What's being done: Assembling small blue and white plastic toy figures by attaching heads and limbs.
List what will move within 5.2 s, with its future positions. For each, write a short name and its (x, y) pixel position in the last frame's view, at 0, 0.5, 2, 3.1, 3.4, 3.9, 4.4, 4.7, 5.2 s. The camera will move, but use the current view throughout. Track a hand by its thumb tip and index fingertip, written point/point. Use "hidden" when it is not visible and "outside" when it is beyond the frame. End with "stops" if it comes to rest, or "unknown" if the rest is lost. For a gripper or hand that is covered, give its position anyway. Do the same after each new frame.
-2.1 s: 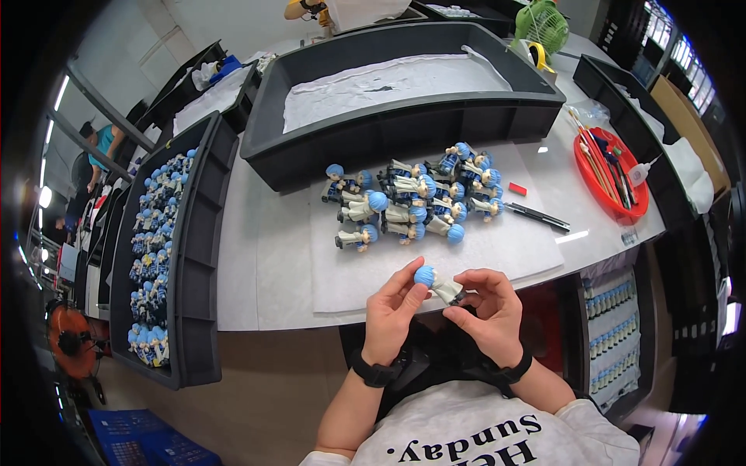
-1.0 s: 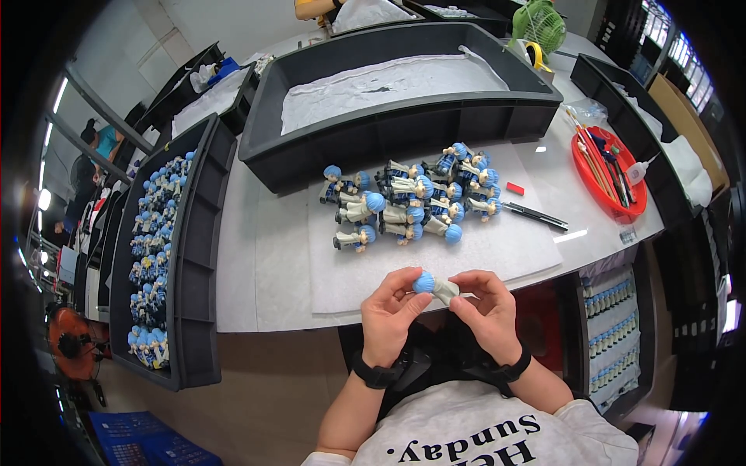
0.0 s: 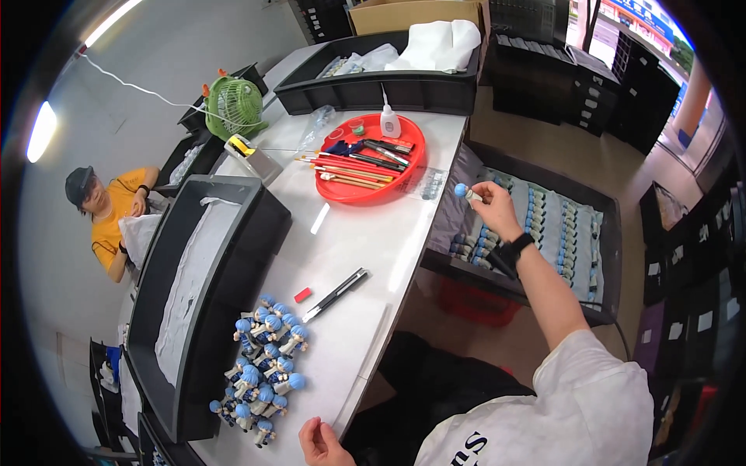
blue-haired toy figure: (471, 195) (478, 229) hidden hidden hidden hidden hidden hidden hidden
blue-haired toy figure: hidden hidden (238, 383) (286, 439) (282, 440) (291, 436) stops
left hand: (323, 428)/(315, 421) (331, 421)/(322, 417) (337, 415)/(331, 410) (273, 447)/(268, 432) (274, 448)/(263, 430) (290, 436)/(284, 418) (291, 434)/(285, 417) (295, 434)/(287, 420) (297, 437)/(282, 430)
right hand: (470, 203)/(470, 193) (475, 229)/(477, 224) (256, 387)/(238, 382) (297, 427)/(289, 419) (306, 439)/(285, 417) (310, 450)/(279, 412) (312, 448)/(281, 414) (311, 440)/(293, 419) (307, 425)/(291, 410)

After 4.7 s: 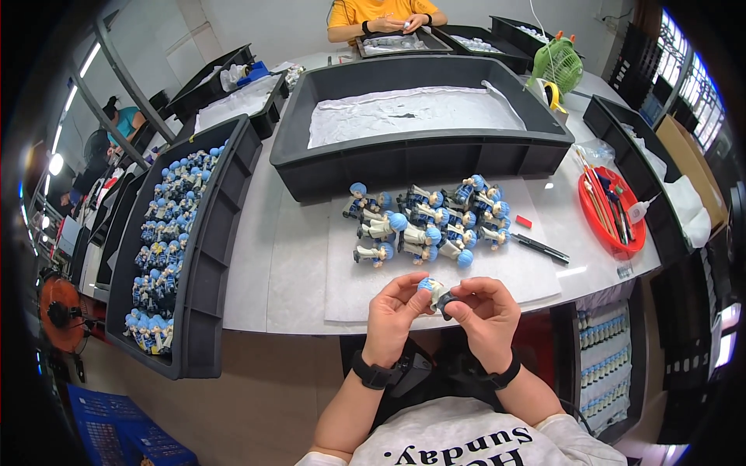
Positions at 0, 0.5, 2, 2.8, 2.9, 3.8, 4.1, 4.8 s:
blue-haired toy figure: (437, 295) (430, 291) (583, 317) hidden hidden hidden hidden hidden
blue-haired toy figure: (356, 199) (356, 199) (356, 199) (356, 199) (356, 199) (344, 193) (423, 272) (430, 278)
left hand: (425, 290)/(426, 273) (420, 293)/(414, 274) (420, 305)/(420, 290) (435, 297)/(437, 284) (431, 291)/(434, 277) (352, 189)/(347, 176) (408, 264)/(412, 250) (414, 278)/(416, 258)
right hand: (449, 310)/(463, 281) (458, 296)/(460, 273) (583, 319)/(585, 316) (541, 244)/(543, 221) (520, 249)/(521, 224) (447, 300)/(446, 284) (450, 282)/(442, 270) (447, 294)/(453, 264)

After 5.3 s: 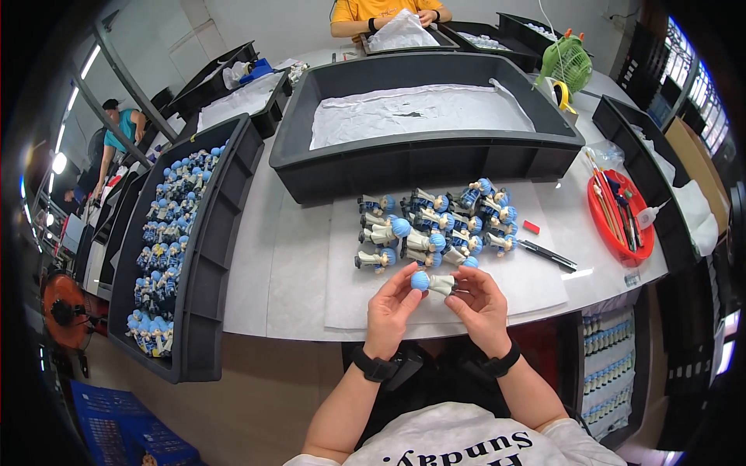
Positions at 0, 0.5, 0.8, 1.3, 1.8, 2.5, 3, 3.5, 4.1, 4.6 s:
blue-haired toy figure: (434, 283) (430, 286) (430, 287) (430, 289) (431, 290) (426, 292) (596, 279) (602, 328) hidden hidden
left hand: (419, 291)/(416, 265) (415, 283)/(420, 267) (416, 286)/(416, 265) (421, 297)/(416, 270) (421, 296)/(418, 269) (417, 301)/(416, 276) (396, 291)/(402, 278) (388, 287)/(394, 274) (408, 290)/(410, 275) (403, 233)/(409, 215)
right hand: (448, 302)/(459, 268) (446, 308)/(457, 273) (445, 309)/(451, 279) (440, 309)/(448, 282) (439, 310)/(447, 283) (435, 308)/(440, 288) (600, 291)/(606, 276) (602, 328)/(607, 327) (608, 323)/(613, 322) (614, 287)/(615, 278)

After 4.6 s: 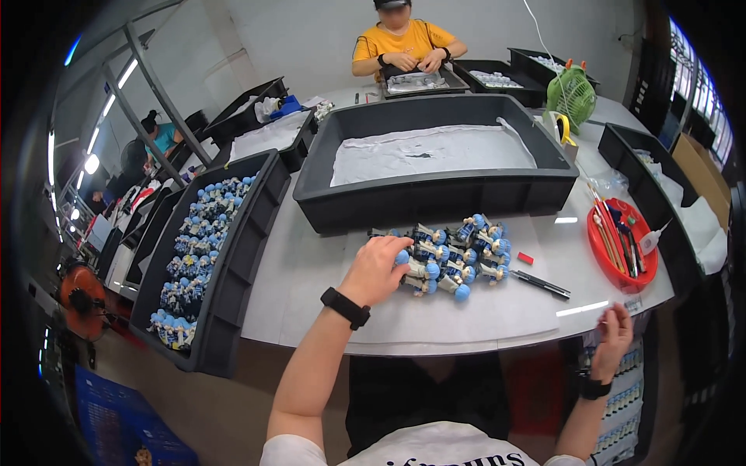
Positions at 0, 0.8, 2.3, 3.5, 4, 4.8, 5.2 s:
blue-haired toy figure: (390, 261) (426, 307) (429, 305) (432, 309) (436, 311) (497, 316) (647, 334)
left hand: (404, 260)/(409, 245) (404, 298)/(414, 283) (410, 304)/(411, 285) (410, 303)/(419, 288) (418, 312)/(416, 288) (409, 307)/(408, 288) (392, 303)/(393, 285)
right hand: (611, 313)/(613, 305) (428, 329)/(429, 304) (442, 320)/(449, 293) (443, 317)/(445, 300) (446, 315)/(444, 301) (521, 320)/(522, 302) (649, 339)/(652, 335)

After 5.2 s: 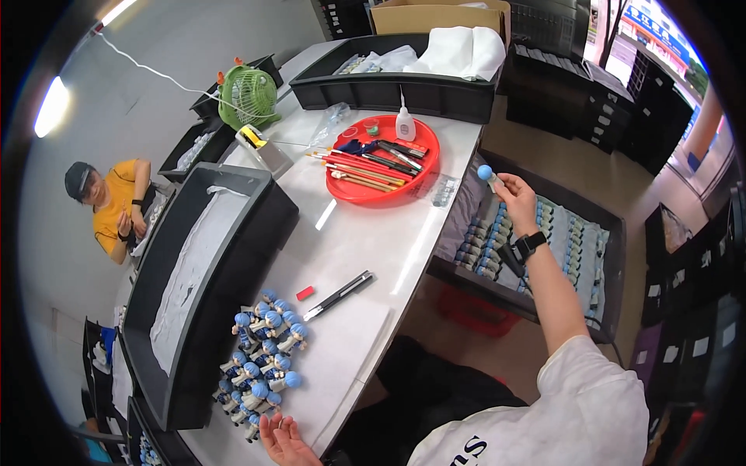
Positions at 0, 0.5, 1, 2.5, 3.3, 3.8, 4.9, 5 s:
blue-haired toy figure: (493, 181) (492, 218) hidden hidden hidden hidden hidden hidden
blue-haired toy figure: (253, 428) (253, 428) (253, 428) (293, 406) stops
left hand: (278, 432)/(265, 419) (277, 433)/(268, 421) (292, 421)/(279, 409) (298, 415)/(291, 403) (288, 418)/(281, 404) (298, 418)/(281, 405) stops
right hand: (497, 185)/(497, 178) (492, 219)/(494, 213) (497, 201)/(505, 193) (310, 414)/(294, 399) (311, 414)/(295, 402) (312, 410)/(288, 386) stops

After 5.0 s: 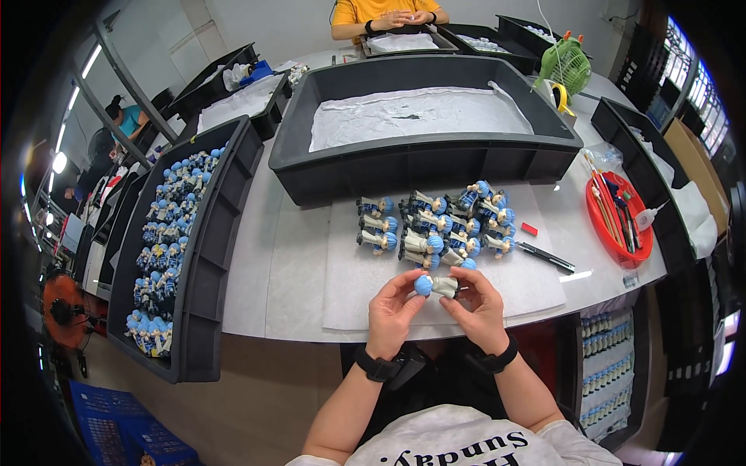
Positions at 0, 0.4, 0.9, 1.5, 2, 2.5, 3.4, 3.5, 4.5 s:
blue-haired toy figure: (437, 285) (437, 287) (438, 287) (434, 289) (622, 277) (623, 324) hidden hidden hidden
blue-haired toy figure: (422, 243) (422, 243) (422, 243) (422, 243) (422, 243) (422, 243) (422, 243) (422, 243) (426, 284)
left hand: (423, 297)/(420, 271) (425, 298)/(421, 272) (426, 300)/(424, 274) (423, 301)/(420, 275) (403, 299)/(400, 274) (393, 295)/(393, 275) (431, 296)/(431, 277) (433, 294)/(435, 272) (411, 277)/(415, 262)
right hand: (444, 302)/(452, 270) (443, 302)/(451, 273) (444, 300)/(450, 276) (446, 296)/(449, 280) (618, 289)/(625, 278) (620, 326)/(624, 326) (637, 307)/(641, 303) (640, 303)/(643, 298) (434, 312)/(434, 277)

